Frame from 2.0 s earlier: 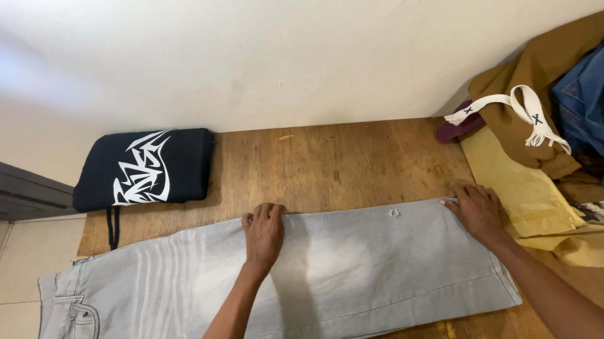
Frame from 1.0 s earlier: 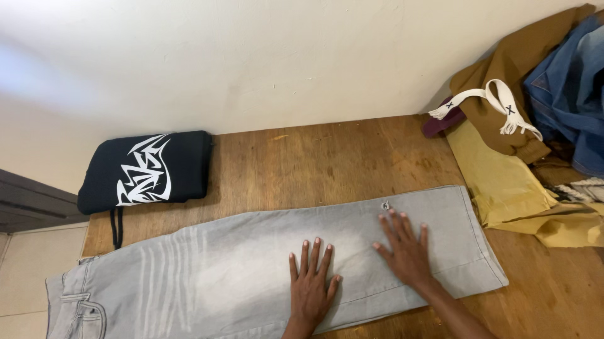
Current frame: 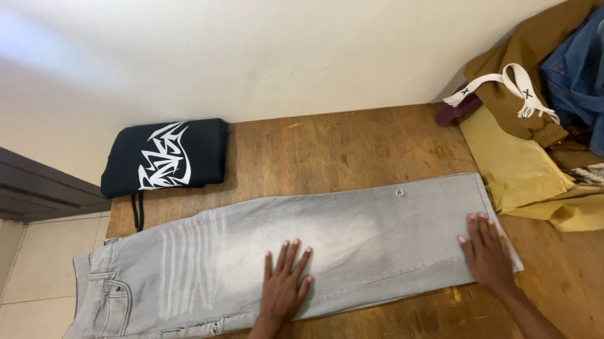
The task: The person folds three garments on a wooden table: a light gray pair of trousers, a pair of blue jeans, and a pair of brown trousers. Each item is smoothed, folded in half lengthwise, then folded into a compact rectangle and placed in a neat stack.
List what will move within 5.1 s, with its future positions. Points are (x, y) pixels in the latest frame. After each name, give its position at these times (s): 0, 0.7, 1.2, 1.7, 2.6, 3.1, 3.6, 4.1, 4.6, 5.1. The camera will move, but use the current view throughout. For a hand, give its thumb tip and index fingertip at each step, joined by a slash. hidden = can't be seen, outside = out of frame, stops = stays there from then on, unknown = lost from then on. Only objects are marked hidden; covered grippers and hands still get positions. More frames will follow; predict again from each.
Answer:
light gray trousers: (293, 254) (293, 254) (293, 254) (293, 254) (293, 254) (303, 256) (300, 255) (302, 256) (299, 257) (352, 258)
left hand: (312, 277)/(309, 249) (199, 288)/(185, 260) (225, 279)/(213, 250) (186, 265)/(170, 239) (140, 279)/(104, 262) (147, 277)/(132, 288) (140, 281)/(123, 286) (141, 288)/(124, 289) (132, 289)/(133, 288) (231, 267)/(220, 254)
right hand: (461, 237)/(471, 213) (405, 250)/(424, 227) (274, 269)/(285, 238) (262, 249)/(272, 220) (301, 252)/(312, 223) (291, 256)/(300, 226) (284, 263)/(292, 233) (285, 271)/(290, 239) (285, 270)/(290, 238) (256, 258)/(253, 254)

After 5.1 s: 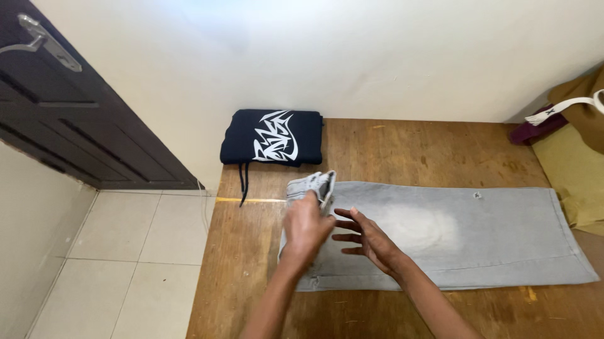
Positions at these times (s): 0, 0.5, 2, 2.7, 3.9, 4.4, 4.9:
light gray trousers: (415, 235) (421, 236) (427, 238) (444, 234) (453, 232) stops
left hand: (326, 219)/(316, 208) (340, 224)/(334, 211) (312, 229)/(293, 208) (374, 219)/(363, 210) (428, 228)/(418, 206) (418, 205)/(413, 186) (417, 207)/(400, 183)
right hand: (352, 213)/(337, 216) (377, 230)/(375, 219) (350, 233)/(360, 202) (387, 207)/(378, 205) (446, 205)/(444, 212) (420, 214)/(424, 191) (421, 210)/(433, 185)

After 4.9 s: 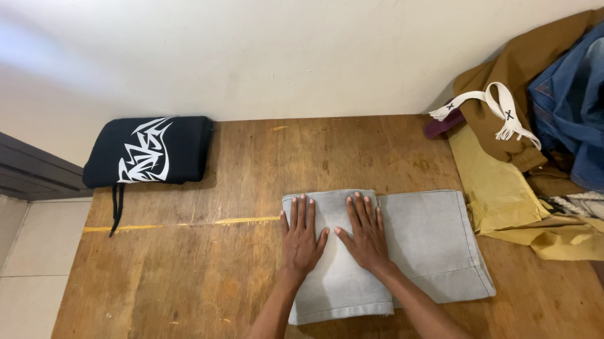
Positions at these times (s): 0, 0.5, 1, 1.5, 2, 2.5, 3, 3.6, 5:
light gray trousers: (377, 252) (377, 252) (377, 252) (379, 253) (395, 253) (442, 243) (427, 240) (426, 246) (401, 238)
left hand: (327, 229)/(308, 202) (330, 273)/(321, 242) (320, 278)/(303, 243) (311, 271)/(285, 253) (357, 261)/(338, 250) (432, 273)/(422, 243) (426, 283)/(408, 242) (412, 255)/(378, 229) (442, 294)/(414, 236)
right hand: (336, 230)/(350, 200) (345, 267)/(358, 236) (338, 270)/(350, 236) (340, 264)/(358, 230) (363, 235)/(358, 222) (477, 224)/(456, 226) (461, 221)/(445, 227) (459, 245)/(470, 224) (399, 208)/(408, 180)

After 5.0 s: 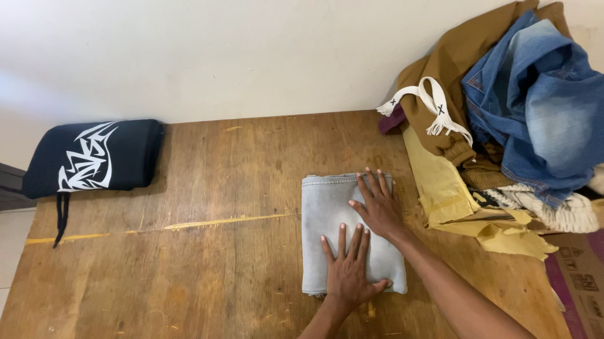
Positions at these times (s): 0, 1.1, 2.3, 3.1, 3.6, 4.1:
light gray trousers: (352, 233) (341, 239) (313, 236) (287, 248) (176, 212) (105, 164)
left hand: (390, 286)/(363, 230) (308, 253)/(287, 232) (273, 246)/(268, 255) (237, 244)/(243, 242) (115, 215)/(127, 212) (41, 156)/(54, 157)
right hand: (353, 203)/(361, 174) (369, 246)/(385, 230) (346, 224)/(365, 220) (318, 228)/(325, 228) (215, 199)/(231, 190) (139, 148)/(159, 147)

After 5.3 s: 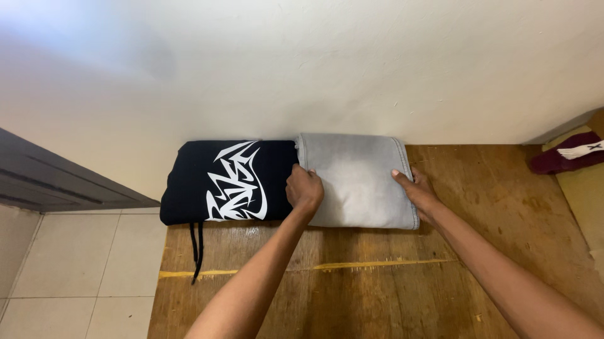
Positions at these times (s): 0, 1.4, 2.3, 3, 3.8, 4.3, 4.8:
left hand: (312, 169)/(307, 174) (371, 205)/(349, 173) outside/(591, 240) outside outside outside outside
right hand: (393, 171)/(399, 170) (409, 215)/(420, 185) outside outside outside outside outside

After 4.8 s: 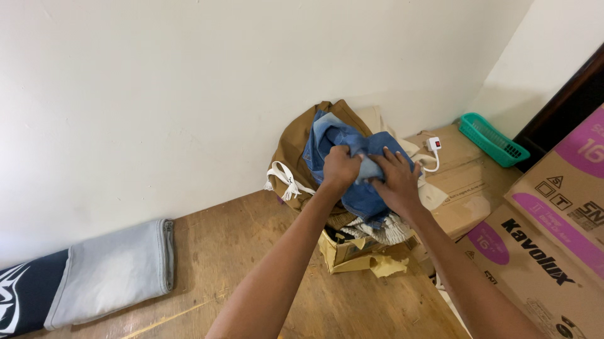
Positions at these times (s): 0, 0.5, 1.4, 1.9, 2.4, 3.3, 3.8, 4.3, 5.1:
blue jeans: (357, 165) (352, 144) (253, 262) (214, 259) (222, 264) (190, 311) (192, 331) (186, 309) (208, 305)
left hand: (362, 156)/(353, 159) (341, 192)/(310, 121) (170, 291)/(213, 300) (82, 285)/(110, 275) (109, 311)/(111, 284) outside/(31, 334) outside outside outside
right hand: (369, 182)/(371, 153) (347, 95)/(353, 101) (166, 215)/(192, 224) (162, 286)/(171, 261) (171, 242)/(166, 224) (238, 273)/(246, 274) (243, 317)/(222, 278) (240, 282)/(245, 278) outside/(275, 314)

